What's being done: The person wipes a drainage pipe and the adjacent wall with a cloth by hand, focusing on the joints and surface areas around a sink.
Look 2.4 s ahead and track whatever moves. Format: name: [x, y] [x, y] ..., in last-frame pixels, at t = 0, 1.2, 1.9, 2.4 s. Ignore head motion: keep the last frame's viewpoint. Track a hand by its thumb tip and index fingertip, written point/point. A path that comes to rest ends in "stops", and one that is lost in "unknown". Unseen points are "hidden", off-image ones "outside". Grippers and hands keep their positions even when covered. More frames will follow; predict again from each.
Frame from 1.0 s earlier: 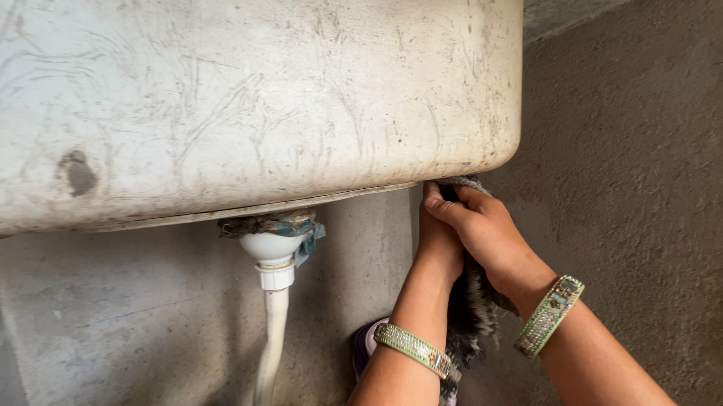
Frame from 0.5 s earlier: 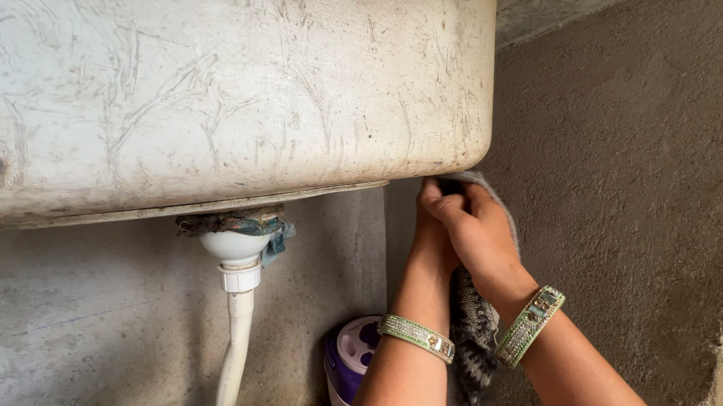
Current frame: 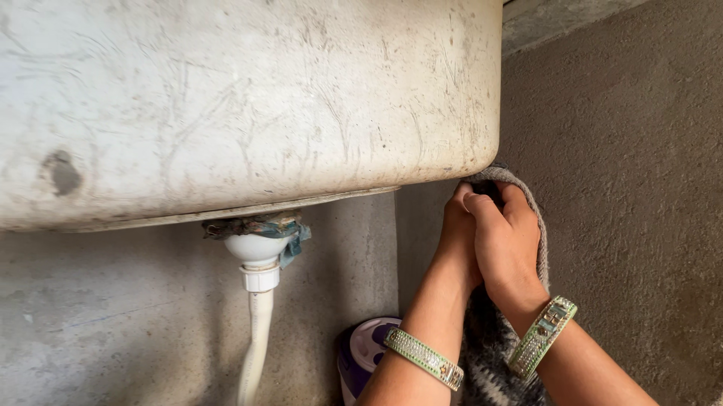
grey and black patterned knit cloth: [495, 310] [426, 287] [394, 239] [413, 235]
left hand: [475, 189]/[493, 202] [404, 206]/[392, 182] [358, 184]/[367, 178] [384, 174]/[380, 169]
right hand: [476, 194]/[482, 186] [409, 232]/[426, 207] [397, 259]/[409, 227] [410, 260]/[414, 224]

